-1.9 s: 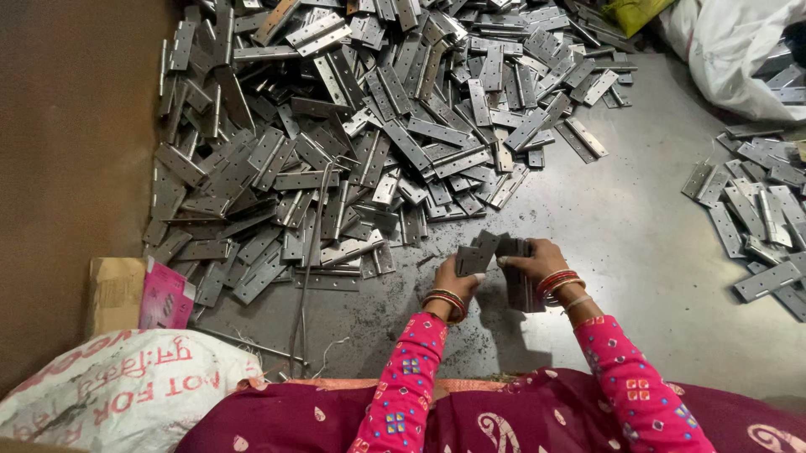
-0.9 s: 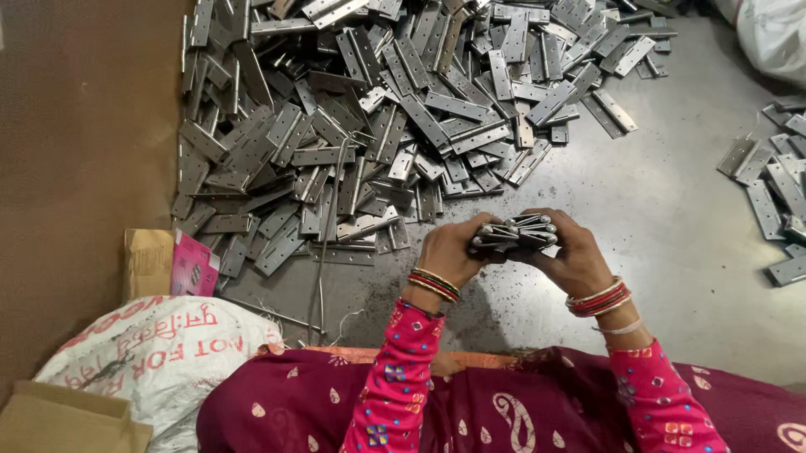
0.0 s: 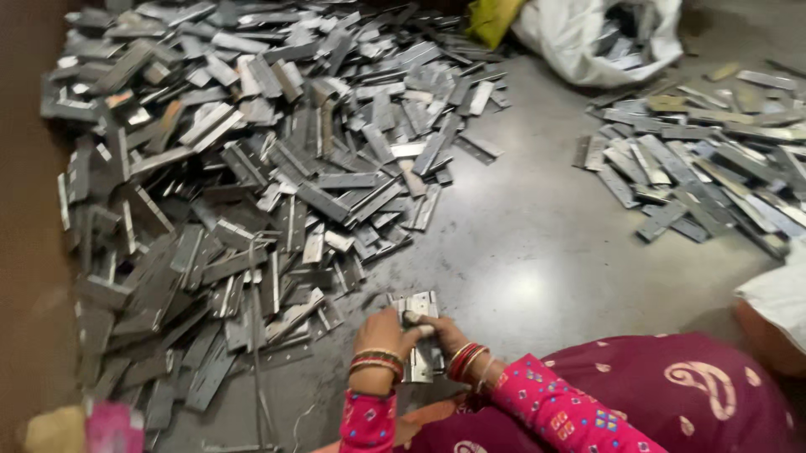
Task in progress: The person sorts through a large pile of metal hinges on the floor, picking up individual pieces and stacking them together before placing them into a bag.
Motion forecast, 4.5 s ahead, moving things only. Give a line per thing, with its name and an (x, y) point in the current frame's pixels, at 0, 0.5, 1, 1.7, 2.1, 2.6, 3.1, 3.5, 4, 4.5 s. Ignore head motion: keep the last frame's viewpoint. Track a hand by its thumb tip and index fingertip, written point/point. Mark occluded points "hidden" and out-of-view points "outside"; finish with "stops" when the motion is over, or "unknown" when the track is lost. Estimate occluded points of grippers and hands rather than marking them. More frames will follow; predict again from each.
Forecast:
stack of metal hinges: (417, 330) (685, 96) hidden hidden hidden hidden hidden hidden hidden hidden
single steel hinge: hidden hidden hidden hidden hidden (489, 210) (388, 298) (385, 285) (508, 221) (382, 335)
left hand: (430, 331)/(397, 320) (432, 296)/(418, 269) (423, 348)/(407, 327) (272, 303)/(257, 301) (284, 308)/(269, 300) (297, 316)/(280, 309) (314, 327)/(294, 316) (320, 319)/(297, 305) (314, 326)/(294, 314) (317, 339)/(298, 324)
right hand: (417, 312)/(407, 320) (738, 80)/(710, 82) (458, 307)/(462, 288) (333, 313)/(316, 298) (331, 317)/(327, 309) (492, 216)/(497, 212) (407, 311)/(405, 305) (395, 296)/(398, 292) (511, 233)/(520, 233) (396, 348)/(400, 342)

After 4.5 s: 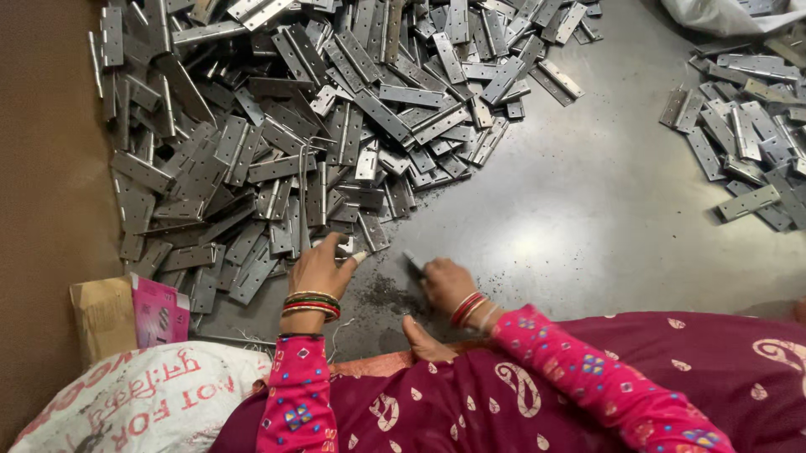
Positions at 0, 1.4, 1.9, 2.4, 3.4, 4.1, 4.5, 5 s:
single steel hinge: (413, 266) (498, 327) (365, 340) (361, 353) hidden (404, 303) stops
long bent wire hook: (304, 211) (304, 211) (304, 211) (304, 211) (304, 211) (308, 219) (300, 194) (383, 178)
left hand: (357, 258)/(338, 240) (369, 249)/(343, 235) (375, 245)/(348, 228) (375, 238)/(348, 222) (368, 232)/(341, 220) (329, 259)/(319, 252) (309, 243)/(305, 236) (397, 196)/(379, 187)
right hand: (425, 280)/(430, 276) (527, 314)/(526, 304) (420, 303)/(420, 297) (433, 325)/(424, 315) (367, 301)/(361, 286) (442, 253)/(448, 239) (451, 252)/(457, 245) (417, 266)/(402, 271)

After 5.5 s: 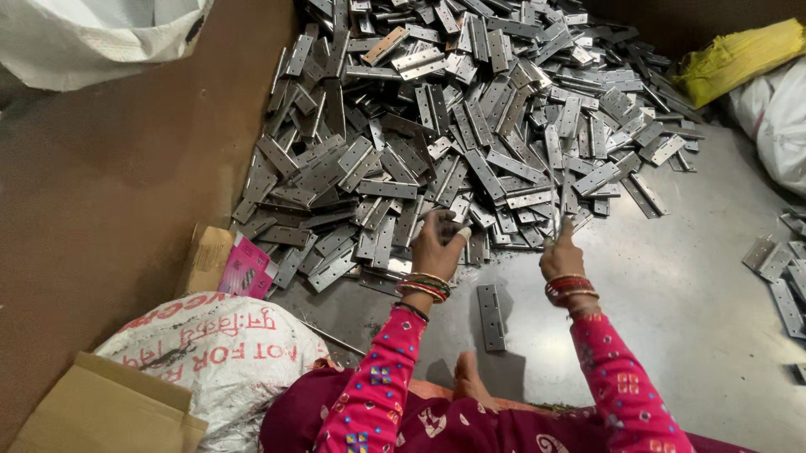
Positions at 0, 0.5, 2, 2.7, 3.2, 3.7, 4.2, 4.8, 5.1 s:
long bent wire hook: (559, 176) (556, 263) (517, 251) (484, 194) (490, 228) (515, 282) (515, 268) (393, 207) (393, 207)
left hand: (465, 232)/(451, 219) (484, 252)/(476, 240) (463, 290)/(449, 273) (467, 280)/(450, 263) (462, 290)/(446, 274) (457, 293)/(440, 275) (455, 284)/(437, 267) (435, 236)/(429, 229) (455, 254)/(449, 244)
right hand: (547, 238)/(565, 214) (565, 362)/(575, 318) (544, 339)/(537, 299) (501, 248)/(506, 223) (521, 305)/(517, 267) (540, 381)/(543, 338) (522, 362)/(533, 329) (475, 261)/(495, 241) (586, 311)/(596, 294)

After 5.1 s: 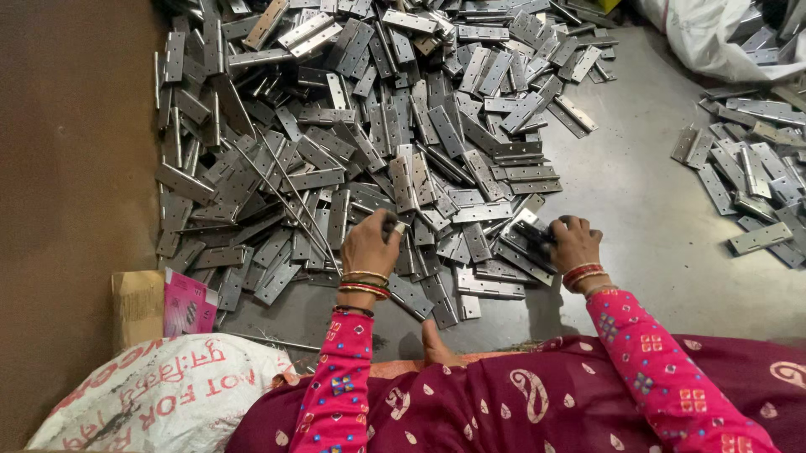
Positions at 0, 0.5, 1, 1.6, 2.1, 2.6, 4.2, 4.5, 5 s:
flat steel hinge: (534, 239) (523, 259) (757, 145) hidden hidden hidden hidden hidden hidden
shiny steel hinge: hidden hidden hidden hidden hidden (496, 259) (653, 159) hidden hidden
folded steel hinge: hidden hidden hidden (417, 257) (447, 244) (441, 242) hidden hidden hidden
left hand: (399, 227)/(391, 218) (403, 243)/(391, 231) (403, 247)/(389, 229) (423, 258)/(408, 239) (443, 265)/(427, 258) (438, 260)/(427, 250) (455, 270)/(444, 251) (458, 289)/(448, 272) (438, 279)/(429, 263)
right hand: (543, 243)/(548, 224) (518, 275)/(528, 259) (653, 178)/(664, 181) (512, 225)/(528, 227) (500, 267)/(509, 241) (497, 279)/(516, 263) (655, 172)/(645, 168) (552, 174)/(590, 130) (520, 159)/(520, 158)

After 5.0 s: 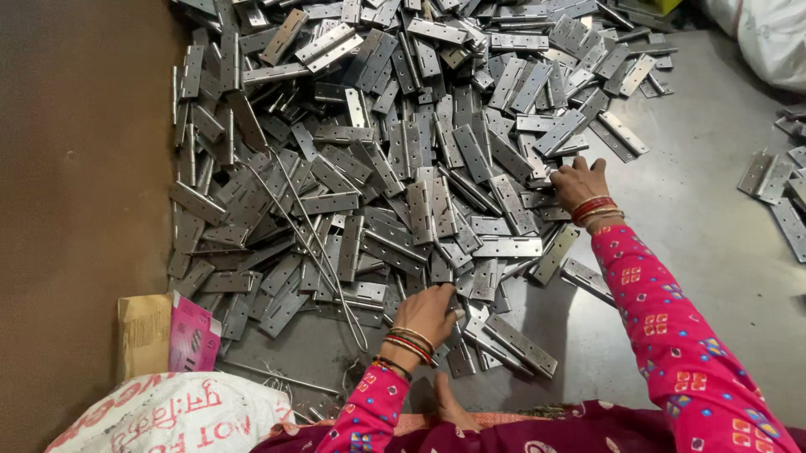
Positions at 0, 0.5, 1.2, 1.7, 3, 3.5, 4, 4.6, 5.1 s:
shiny steel hinge: hidden (579, 209) (565, 209) (742, 187) hidden hidden hidden hidden hidden
stack of metal hinges: hidden hidden hidden hidden hidden hidden (572, 265) (548, 270) (541, 256)
left hand: (457, 314)/(447, 295) (455, 320)/(447, 301) (457, 322)/(440, 306) (453, 316)/(437, 298) (444, 265)/(437, 262) (470, 304)/(459, 284) (504, 357)/(524, 335) (517, 340)/(514, 328) (417, 250)/(409, 252)
right hand: (556, 181)/(555, 179) (765, 123)/(785, 133) (554, 229)/(569, 222) (713, 181)/(720, 187) (471, 290)/(464, 291) (601, 266)/(620, 249) (580, 277)/(589, 269) (557, 284)/(558, 251) (527, 255)/(544, 243)

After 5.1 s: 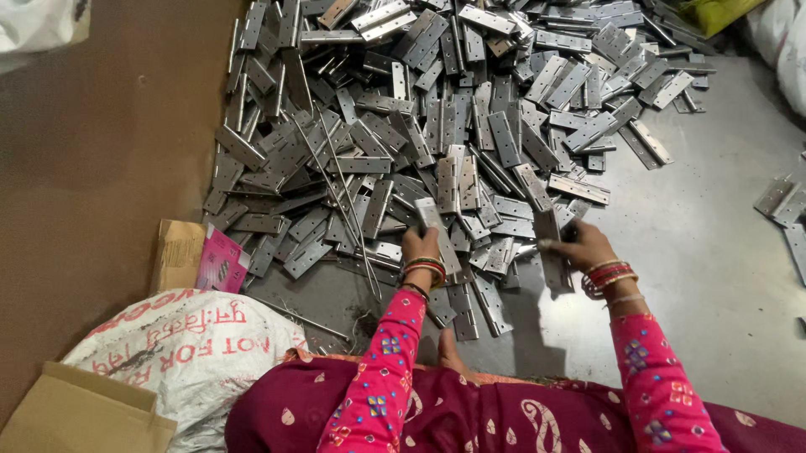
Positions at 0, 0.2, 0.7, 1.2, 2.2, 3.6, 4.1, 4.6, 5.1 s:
stack of metal hinges: (552, 249) (496, 194) (471, 199) (479, 234) (479, 248) (494, 278) (537, 261) (516, 270) (511, 279)
left hand: (435, 227)/(426, 228) (413, 222)/(404, 237) (435, 226)/(409, 240) (449, 250)/(420, 240) (461, 262)/(427, 248) (495, 304)/(493, 253) (505, 288)/(509, 236) (500, 284)/(496, 246) (501, 313)/(491, 258)
right hand: (539, 246)/(557, 238) (487, 183)/(502, 185) (455, 197)/(487, 192) (463, 238)/(486, 230) (467, 254)/(486, 245) (502, 298)/(506, 260) (528, 294)/(532, 254) (513, 290)/(519, 263) (510, 301)/(516, 264)

